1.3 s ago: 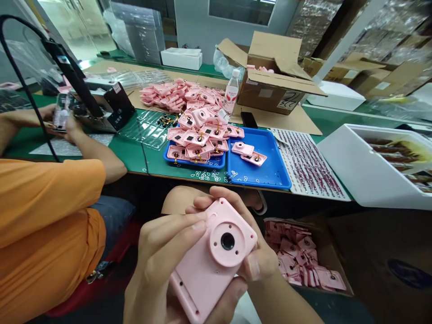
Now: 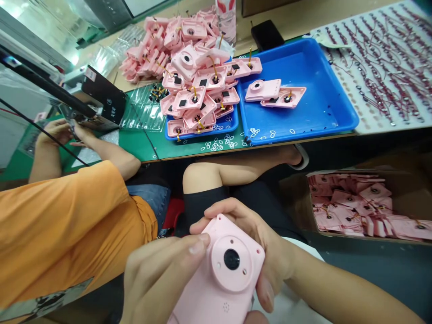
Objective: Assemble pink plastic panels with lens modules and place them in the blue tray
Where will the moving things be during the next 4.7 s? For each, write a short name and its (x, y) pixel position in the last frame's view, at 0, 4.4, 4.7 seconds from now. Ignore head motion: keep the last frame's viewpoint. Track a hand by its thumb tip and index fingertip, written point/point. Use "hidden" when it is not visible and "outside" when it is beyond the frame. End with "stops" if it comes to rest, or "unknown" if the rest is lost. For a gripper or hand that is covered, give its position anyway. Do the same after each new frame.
pink camera panel with lens: hidden (126, 31) (114, 19)

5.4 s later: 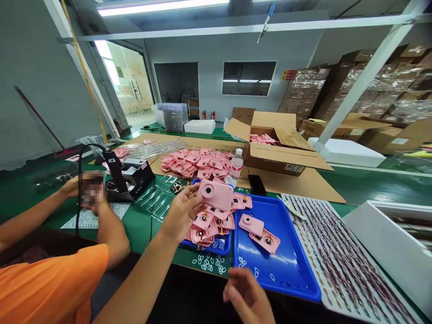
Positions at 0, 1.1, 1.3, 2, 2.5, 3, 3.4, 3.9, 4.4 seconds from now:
pink camera panel with lens: (215, 194) (289, 291) (297, 306) (281, 299) (281, 293) (279, 289) (277, 290) (279, 292) (280, 299)
left hand: (205, 194)/(200, 186) outside/(255, 244) outside/(256, 252) outside/(270, 277) outside/(252, 253) outside/(251, 249) (253, 313)/(260, 265) (243, 305)/(262, 318) outside
right hand: (230, 282)/(230, 263) outside/(309, 263) outside/(320, 271) outside/(301, 271) outside/(297, 262) outside/(295, 259) outside/(299, 262) outside/(306, 268) outside/(289, 256)

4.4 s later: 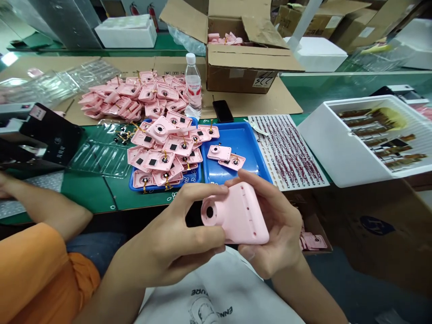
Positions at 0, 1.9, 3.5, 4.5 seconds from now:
pink camera panel with lens: (235, 214) (246, 227) (236, 224) (231, 230)
left hand: (212, 241)/(225, 246) (206, 238)/(208, 247) (212, 240)/(201, 210) (208, 245)/(198, 229)

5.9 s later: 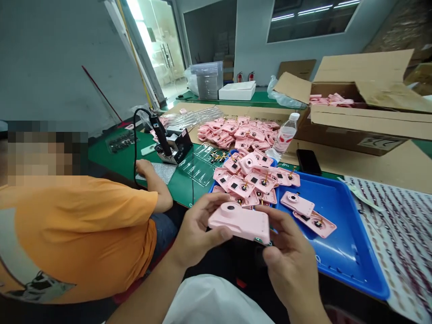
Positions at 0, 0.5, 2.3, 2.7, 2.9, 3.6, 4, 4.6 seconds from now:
pink camera panel with lens: (240, 222) (210, 220) (243, 117) hidden hidden hidden hidden hidden
pink camera panel with lens: hidden hidden hidden hidden hidden (260, 101) (320, 223) (355, 248)
left hand: (232, 236)/(229, 200) (200, 231)/(202, 197) (245, 121)/(241, 118) (246, 121)/(244, 116) (250, 128)/(249, 124) (268, 90)/(262, 100) (341, 210)/(332, 201) (326, 266)/(312, 203)
right hand: (259, 244)/(256, 211) (220, 232)/(235, 201) unknown

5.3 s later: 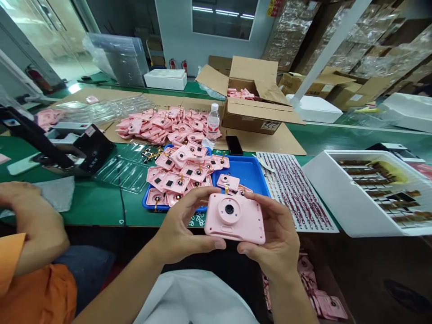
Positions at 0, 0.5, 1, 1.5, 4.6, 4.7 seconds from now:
pink camera panel with lens: (235, 218) (232, 217) (232, 210) (233, 210) (224, 220) (223, 220)
left hand: (225, 246)/(218, 190) (200, 202)/(213, 187) (227, 227)/(216, 181) (227, 226)/(220, 178) (228, 232)/(213, 185) (228, 231)/(212, 185)
right hand: (237, 246)/(256, 197) (231, 246)/(258, 197) (227, 236)/(255, 194) (227, 241)/(257, 196) (222, 249)/(258, 199) (223, 248)/(259, 198)

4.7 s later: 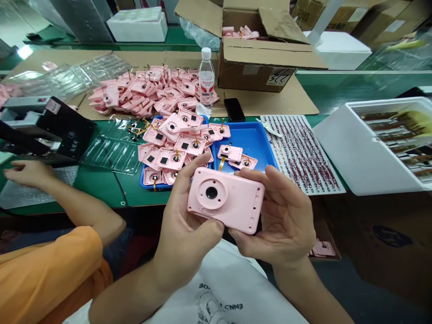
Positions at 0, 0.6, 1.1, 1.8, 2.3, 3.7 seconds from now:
left hand: (232, 213)/(208, 158) (229, 214)/(208, 158) (226, 204)/(206, 156) (224, 204)/(210, 160) (219, 209)/(208, 159) (223, 214)/(205, 159)
right hand: (227, 228)/(273, 170) (226, 227)/(273, 169) (227, 220)/(276, 170) (220, 221)/(262, 171) unknown

